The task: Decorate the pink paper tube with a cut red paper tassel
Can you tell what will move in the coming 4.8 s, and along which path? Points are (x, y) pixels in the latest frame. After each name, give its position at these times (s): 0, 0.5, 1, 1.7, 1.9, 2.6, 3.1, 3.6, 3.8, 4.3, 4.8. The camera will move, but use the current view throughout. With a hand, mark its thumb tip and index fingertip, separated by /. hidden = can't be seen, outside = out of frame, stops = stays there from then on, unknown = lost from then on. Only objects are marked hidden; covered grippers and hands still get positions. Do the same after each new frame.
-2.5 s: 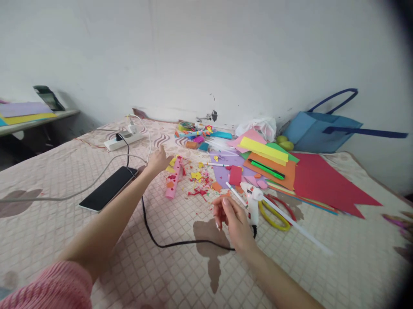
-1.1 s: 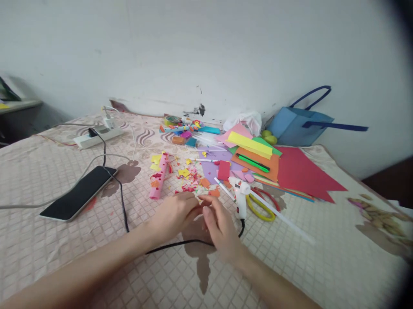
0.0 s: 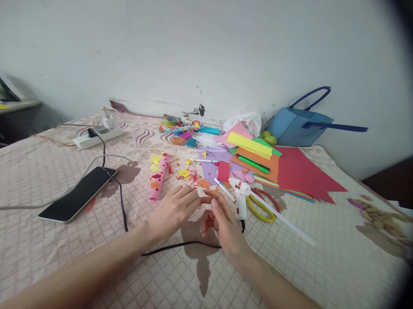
pink paper tube: (159, 177) (159, 177) (159, 177) (159, 177) (159, 177) (159, 177) (159, 177) (159, 177) (159, 177) (163, 164) (163, 170)
left hand: (199, 207)/(202, 206) (190, 186)/(184, 196) (195, 196)/(195, 197) (183, 184)/(183, 191) (189, 188)/(190, 191) (190, 195)/(191, 203) (195, 194)/(194, 198) (198, 201)/(191, 212) (196, 196)/(185, 215) (167, 184)/(169, 170) (159, 180)/(163, 168)
right hand: (213, 199)/(205, 193) (218, 196)/(207, 191) (217, 197)/(208, 190) (217, 200)/(208, 192) (217, 200)/(208, 192) (206, 215)/(203, 197) (209, 208)/(208, 195) (205, 214)/(200, 196) (205, 211)/(205, 217) (218, 227)/(210, 235) (261, 212)/(263, 222)

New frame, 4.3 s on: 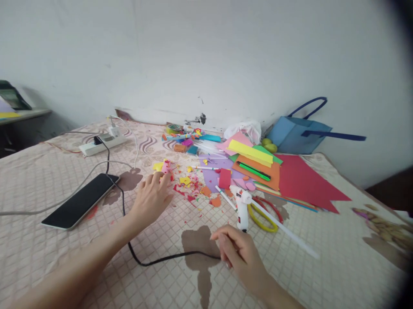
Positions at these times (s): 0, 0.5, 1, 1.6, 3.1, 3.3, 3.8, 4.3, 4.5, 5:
pink paper tube: (166, 172) (165, 178) (161, 183) stops
small orange paper cutout: hidden hidden hidden (250, 176) (219, 232) (217, 224) (211, 214) (206, 205) (197, 192) (186, 178)
left hand: (168, 191)/(171, 177) (161, 187)/(166, 175) (201, 196)/(202, 196) (198, 201)/(199, 206) (221, 232)/(218, 234) (218, 222)/(212, 226) (211, 212)/(208, 216) (204, 204)/(200, 208) (195, 193)/(192, 197) (182, 176)/(180, 179)
right hand: (220, 236)/(211, 244) (263, 222)/(265, 232) (255, 180)/(252, 179) (246, 179)/(248, 178) (223, 233)/(224, 240) (232, 230)/(230, 237) (212, 224)/(209, 221) (212, 216)/(208, 221) (218, 219)/(215, 225) (207, 213)/(210, 218)

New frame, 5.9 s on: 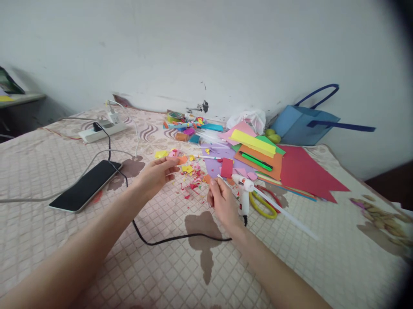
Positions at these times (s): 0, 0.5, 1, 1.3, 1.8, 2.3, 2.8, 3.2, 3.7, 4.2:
small orange paper cutout: (183, 160) (197, 173) (184, 159) (170, 147) (183, 158) (184, 160) (197, 178) (202, 185) stops
left hand: (181, 162)/(180, 162) (193, 173)/(192, 174) (182, 162)/(182, 161) (170, 150)/(168, 153) (181, 160)/(178, 164) (181, 161)/(180, 164) (196, 176)/(193, 181) (194, 173)/(196, 179) (197, 183)/(194, 188) (201, 187)/(196, 193)
right hand: (211, 181)/(211, 193) (194, 182)/(194, 181) (203, 184)/(205, 192) (209, 183)/(211, 196) (208, 184)/(205, 195) (209, 184)/(205, 184) (213, 180)/(209, 194) (206, 184)/(208, 193) (207, 184)/(205, 194) (208, 183)/(205, 194)

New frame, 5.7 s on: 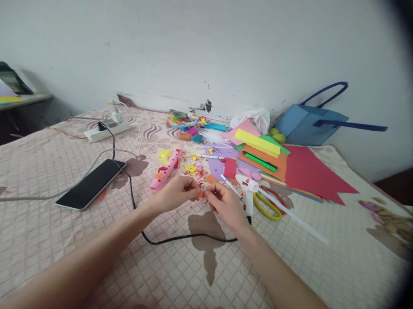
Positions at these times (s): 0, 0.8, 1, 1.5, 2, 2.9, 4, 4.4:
pink paper tube: (166, 170) (166, 171) (166, 171) (164, 169) (162, 173) (158, 175) (146, 191) (146, 191)
small orange paper cutout: (202, 194) (201, 191) (202, 191) (202, 190) (192, 171) (192, 174) (195, 176) (197, 180)
left hand: (202, 193)/(198, 198) (176, 156)/(173, 150) (177, 160)/(172, 151) (175, 156)/(172, 152) (179, 158)/(178, 152) (175, 165)/(176, 159) (196, 176)/(190, 180) (198, 182)/(192, 185)
right hand: (205, 192)/(206, 197) (206, 190)/(208, 197) (205, 190)/(207, 197) (207, 190)/(209, 196) (196, 171)/(197, 173) (195, 171)/(197, 175) (198, 174)/(199, 173) (202, 173)/(200, 172)

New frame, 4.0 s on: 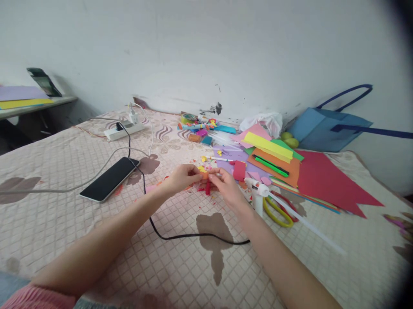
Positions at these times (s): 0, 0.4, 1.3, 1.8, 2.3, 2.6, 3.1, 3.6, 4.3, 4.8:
left hand: (206, 176)/(200, 180) (207, 182)/(201, 185) (208, 186)/(204, 188) (208, 189)/(207, 188) (211, 189)/(207, 189) (209, 185)/(206, 187) (210, 181)/(206, 187) (210, 181)/(206, 187) (210, 182)/(206, 185) (209, 178)/(205, 182)
right hand: (208, 174)/(209, 174) (212, 174)/(210, 173) (208, 180)/(209, 176) (210, 180)/(211, 176) (210, 179)/(212, 177) (210, 179)/(212, 177) (211, 181)/(212, 177) (211, 180)/(212, 177) (210, 180)/(212, 178) (208, 182)/(208, 183)

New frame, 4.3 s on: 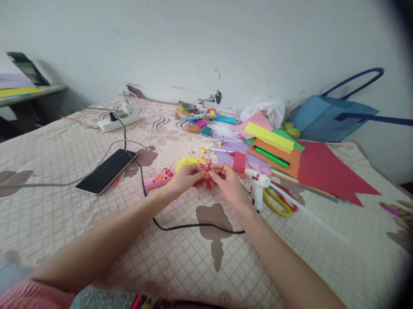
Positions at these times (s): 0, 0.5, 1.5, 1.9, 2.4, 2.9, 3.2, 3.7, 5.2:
small orange paper cutout: (207, 175) (207, 171) (207, 171) (209, 174) (210, 175) (209, 173) (210, 173) (211, 185) (205, 200)
red paper tassel: (208, 184) (207, 180) (206, 183) (206, 184) (210, 186) (210, 186) (211, 186) (212, 193) (211, 203)
white hot glue gun: (259, 185) (259, 185) (259, 185) (259, 185) (259, 185) (259, 185) (259, 185) (259, 185) (271, 185)
left hand: (209, 173)/(205, 177) (208, 169)/(204, 174) (208, 170)/(204, 175) (209, 171)/(205, 178) (209, 176)/(207, 179) (208, 173)/(204, 176) (209, 173)/(206, 176) (210, 187)/(206, 190) (204, 199)/(199, 204)
right hand: (210, 171)/(211, 169) (207, 174)/(208, 174) (207, 178)/(210, 184) (211, 172)/(213, 183) (211, 175)/(214, 183) (209, 178)/(212, 184) (210, 177)/(212, 182) (211, 185)/(213, 187) (270, 189)/(268, 200)

